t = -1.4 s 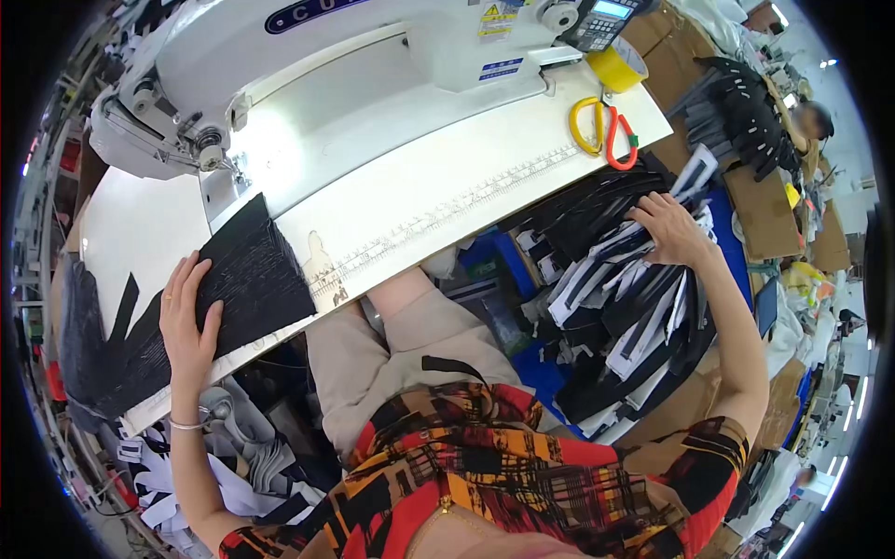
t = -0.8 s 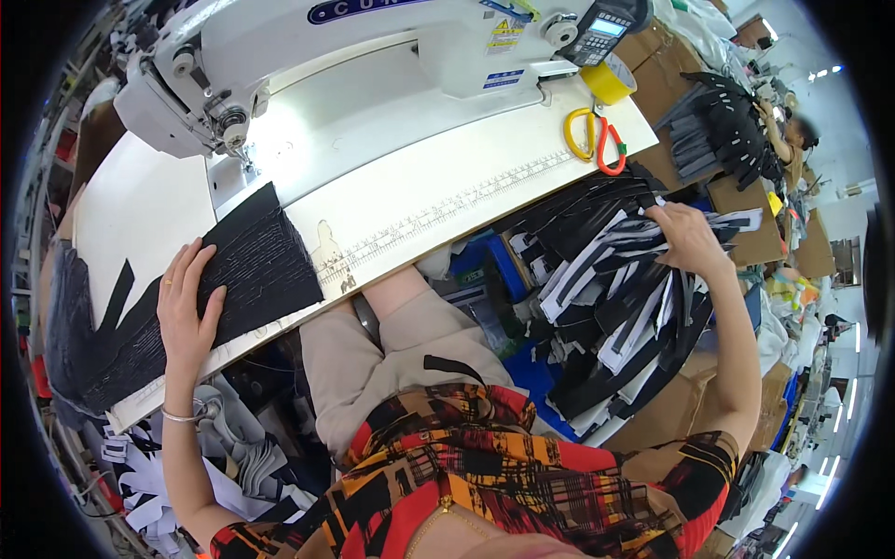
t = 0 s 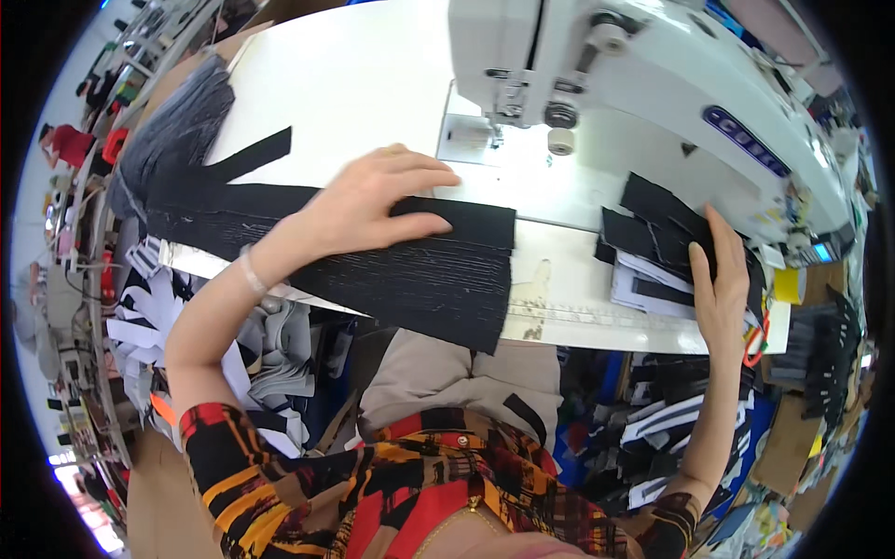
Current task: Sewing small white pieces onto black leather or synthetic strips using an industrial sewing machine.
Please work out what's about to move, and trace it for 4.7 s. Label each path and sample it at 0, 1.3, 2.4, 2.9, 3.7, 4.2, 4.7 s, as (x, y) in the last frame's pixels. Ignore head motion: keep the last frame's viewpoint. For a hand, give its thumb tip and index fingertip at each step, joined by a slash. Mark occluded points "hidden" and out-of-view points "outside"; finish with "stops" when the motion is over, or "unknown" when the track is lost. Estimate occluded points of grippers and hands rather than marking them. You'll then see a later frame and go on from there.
bunch of short black and white pieces: (668, 254) (662, 236) stops
long black strip with white backing: (343, 207) (314, 208) (319, 173) (335, 169) (331, 160) (326, 157) (322, 147)
black padded handle piece: hidden (412, 163) (402, 189) (401, 184) (410, 157) (404, 148) (402, 144)
left hand: (443, 226)/(454, 193) (428, 246)/(437, 225) (431, 164)/(436, 152) (449, 204)/(478, 175) (450, 194)/(485, 167) (456, 184)/(476, 161) (452, 179)/(474, 157)
right hand: (684, 257)/(702, 212) (528, 257)/(514, 231) (514, 229)/(503, 196) (519, 238)/(506, 200) (518, 230)/(507, 197) (508, 220)/(505, 190) (508, 211)/(504, 184)

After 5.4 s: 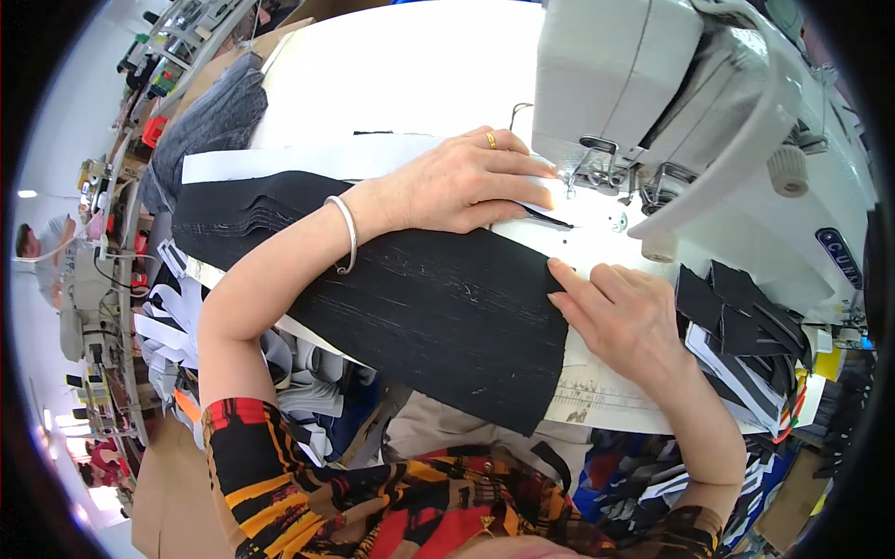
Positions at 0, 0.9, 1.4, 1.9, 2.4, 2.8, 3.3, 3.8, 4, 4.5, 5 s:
long black strip with white backing: (366, 157) (370, 143) (376, 147) (367, 147) (386, 140) stops
long black strip with white backing: hidden hidden hidden hidden (380, 207) (365, 199) (366, 203) (358, 200) (351, 198) (353, 199) (372, 207)
black padded handle piece: hidden hidden hidden hidden hidden (706, 304) (710, 305) (611, 292) (599, 278) (473, 216) (473, 195)
left hand: (515, 216)/(542, 203) (526, 199)/(552, 190) (524, 214)/(549, 206) (521, 203)/(538, 190) (481, 297)/(506, 270) (482, 282)/(507, 259) (477, 290)/(495, 273) (482, 291)/(487, 276) (482, 292)/(487, 278) (482, 285)/(498, 275) (498, 238)/(505, 227)
right hand: (558, 303)/(559, 267) (563, 295)/(563, 260) (552, 322)/(565, 262) (547, 318)/(563, 260) (682, 317)/(707, 265) (701, 319)/(714, 282) (684, 299)/(690, 271) (521, 268)/(512, 231) (611, 286)/(601, 245) (527, 251)/(504, 201) (585, 273)/(565, 240)

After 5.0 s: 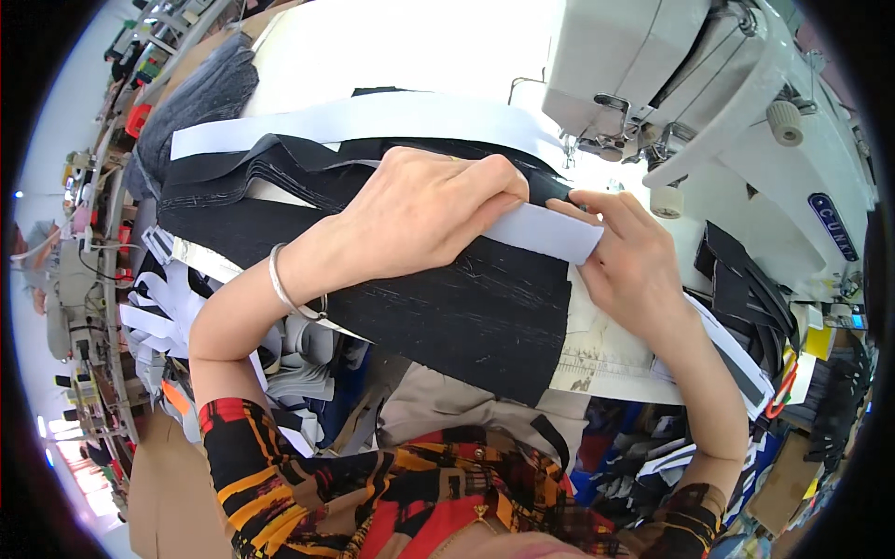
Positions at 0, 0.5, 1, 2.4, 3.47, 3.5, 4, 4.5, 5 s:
long black strip with white backing: (366, 175) (377, 151) (368, 128) (368, 141) (362, 124) (362, 123) (357, 111) (359, 114) (355, 122)
black padded handle piece: (468, 165) (475, 191) (451, 173) (461, 173) (456, 154) (456, 153) (456, 141) (458, 149) (456, 155)
left hand: (496, 204)/(503, 193) (506, 200)/(542, 196) (489, 198)/(515, 173) (516, 206)/(540, 174) (531, 189)/(542, 169) (534, 184)/(543, 164) (523, 174)/(538, 158) (524, 177)/(537, 162) (517, 177)/(542, 170)
right hand: (580, 242)/(561, 209) (576, 259)/(578, 234) (572, 256)/(567, 227) (566, 253)/(570, 218) (584, 233)/(582, 207) (588, 231)/(582, 203) (583, 230)/(584, 199) stops

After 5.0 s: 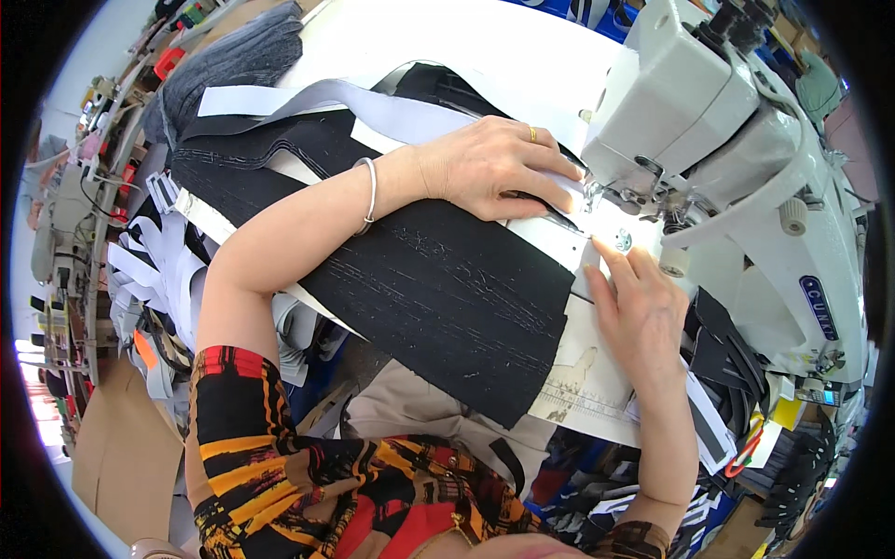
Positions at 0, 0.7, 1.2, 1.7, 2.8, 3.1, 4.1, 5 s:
long black strip with white backing: (396, 119) (402, 78) stops
long black strip with white backing: hidden hidden (406, 192) (387, 187) (384, 202) (404, 167) (418, 150) (417, 135)
black padded handle piece: (482, 175) (476, 80) stops
black padded handle piece: hidden hidden (730, 334) (699, 336) (516, 208) (513, 200) (495, 207) (490, 189)
left hand: (536, 209)/(560, 207) (520, 163)/(539, 133) (483, 263)/(500, 254) (499, 279)/(512, 275) (466, 221)/(478, 217) (542, 207)/(543, 200) (520, 251)/(562, 224) (532, 230)/(553, 198)
right hand: (592, 274)/(600, 242) (593, 285)/(599, 260) (723, 346)/(738, 318) (702, 371)/(714, 319) (595, 306)/(595, 262) (588, 303)/(598, 264) (570, 303)/(578, 274) (571, 283)/(576, 249)

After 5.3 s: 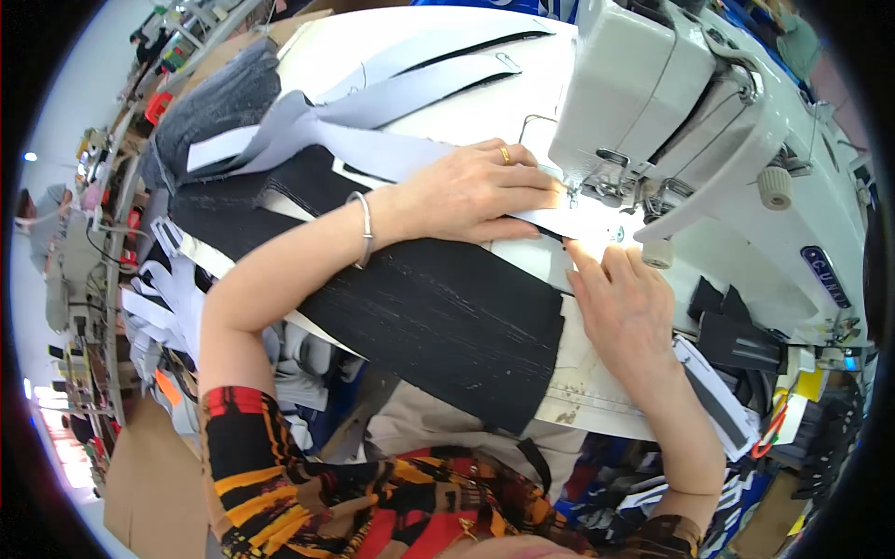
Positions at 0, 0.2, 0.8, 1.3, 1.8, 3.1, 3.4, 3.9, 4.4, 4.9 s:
long black strip with white backing: (371, 67) (371, 67) (371, 67) (371, 67) (371, 67) (371, 67) (371, 67) (300, 104) (277, 101) (336, 61)
long black strip with white backing: (371, 105) (371, 105) (371, 105) (371, 105) (371, 105) (371, 105) (371, 105) (315, 103) (310, 88) (323, 78)
long black strip with white backing: (389, 154) (388, 157) (392, 146) (397, 136) (394, 148) (289, 98) (289, 98) (304, 120) (310, 97) (321, 85)
black padded handle piece: (461, 198) (467, 197) (462, 179) (466, 169) (461, 191) (402, 76) stops
left hand: (530, 232)/(549, 201) (527, 234)/(548, 218) (536, 205)/(551, 200) (541, 194)/(555, 191) (530, 224)/(543, 222) (521, 154)/(534, 123) (468, 292)/(484, 266) (378, 69)/(358, 57) (344, 63)/(345, 37) (323, 67)/(330, 44)
right hand: (576, 280)/(573, 245) (576, 277)/(577, 246) (581, 271)/(582, 241) (580, 271)/(581, 234) (584, 273)/(587, 237) (605, 264)/(604, 232) (663, 291)/(654, 253) (700, 395)/(701, 366) (708, 446)/(716, 422) outside

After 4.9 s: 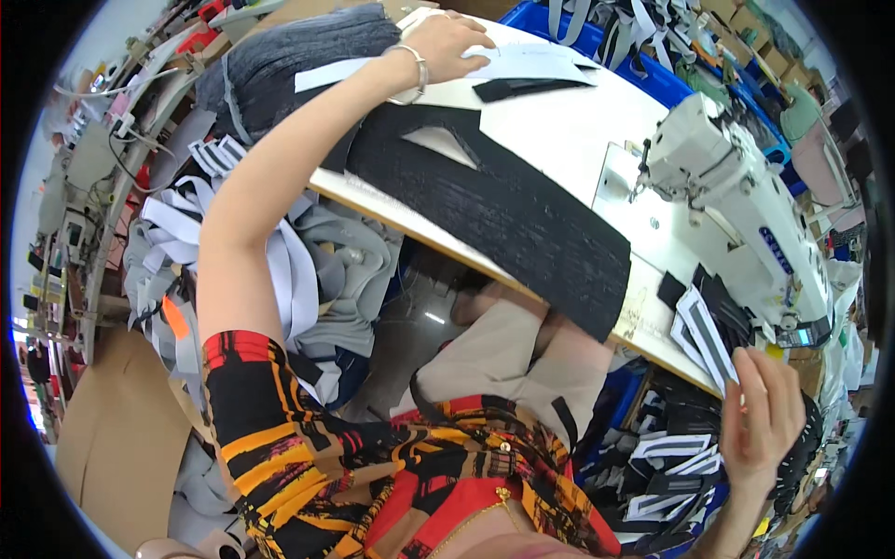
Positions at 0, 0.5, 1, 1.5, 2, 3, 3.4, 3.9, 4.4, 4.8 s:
tangled pile of grey and black straps: hidden hidden (570, 54) (574, 119) (567, 146) (572, 92) (560, 103) (554, 138) (569, 144) (567, 138)
left hand: (482, 58)/(488, 43) (497, 53)/(500, 48) (467, 28)/(479, 30) (533, 91)/(536, 96) (494, 129)/(495, 132) (496, 41)/(486, 32) (494, 42)/(484, 53) (493, 35)/(493, 41) (503, 36)/(504, 39) (503, 35)/(505, 38)
right hand: (739, 381)/(742, 354) (582, 71)/(529, 26) (581, 160)/(553, 120) (579, 148)/(549, 109) unknown

